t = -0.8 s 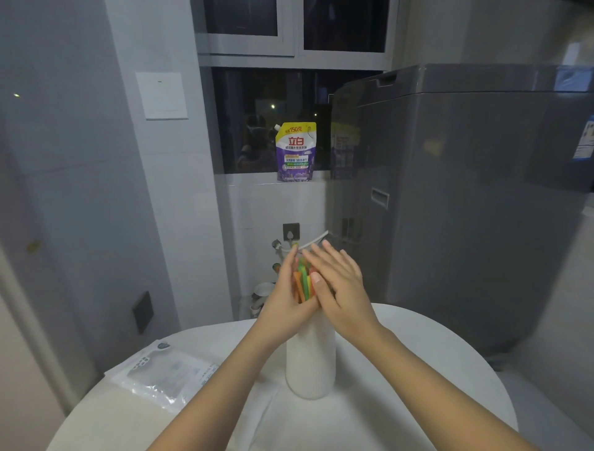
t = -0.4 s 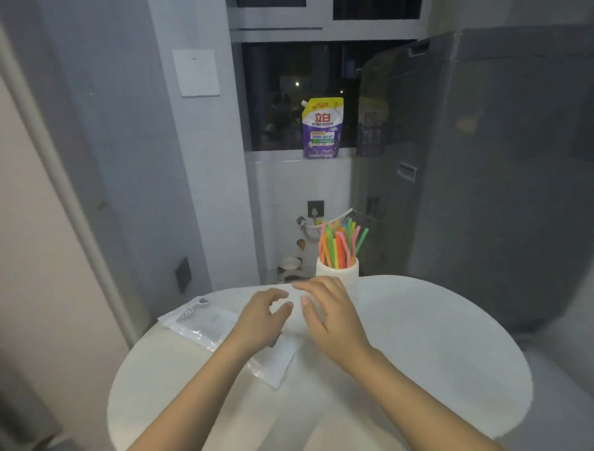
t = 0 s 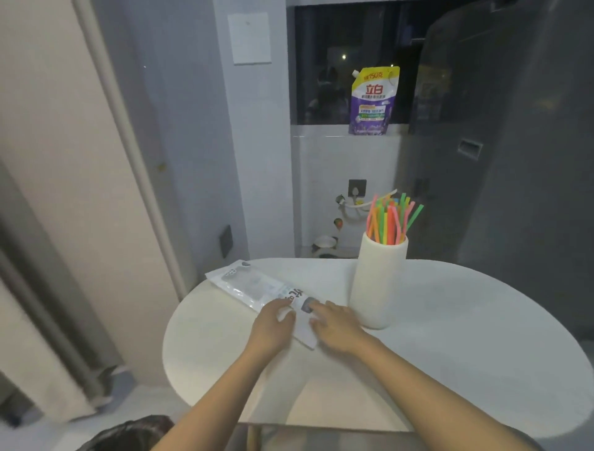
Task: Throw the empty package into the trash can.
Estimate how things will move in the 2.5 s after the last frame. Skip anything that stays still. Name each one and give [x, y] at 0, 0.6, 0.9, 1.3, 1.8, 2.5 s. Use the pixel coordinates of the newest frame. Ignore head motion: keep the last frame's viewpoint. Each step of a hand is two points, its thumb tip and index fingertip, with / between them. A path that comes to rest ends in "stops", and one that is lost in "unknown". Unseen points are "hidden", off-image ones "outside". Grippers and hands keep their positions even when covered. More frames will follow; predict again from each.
empty clear and white plastic package: [269, 295] [236, 352] [168, 407] outside outside outside
left hand: [290, 311]/[289, 300] [252, 366]/[256, 354] [194, 386]/[189, 376] [140, 443]/[128, 450] outside outside/[123, 441]
right hand: [312, 317]/[308, 303] [274, 354]/[271, 346] [207, 389]/[202, 372] [154, 444]/[159, 425] outside/[137, 436] outside/[126, 428]

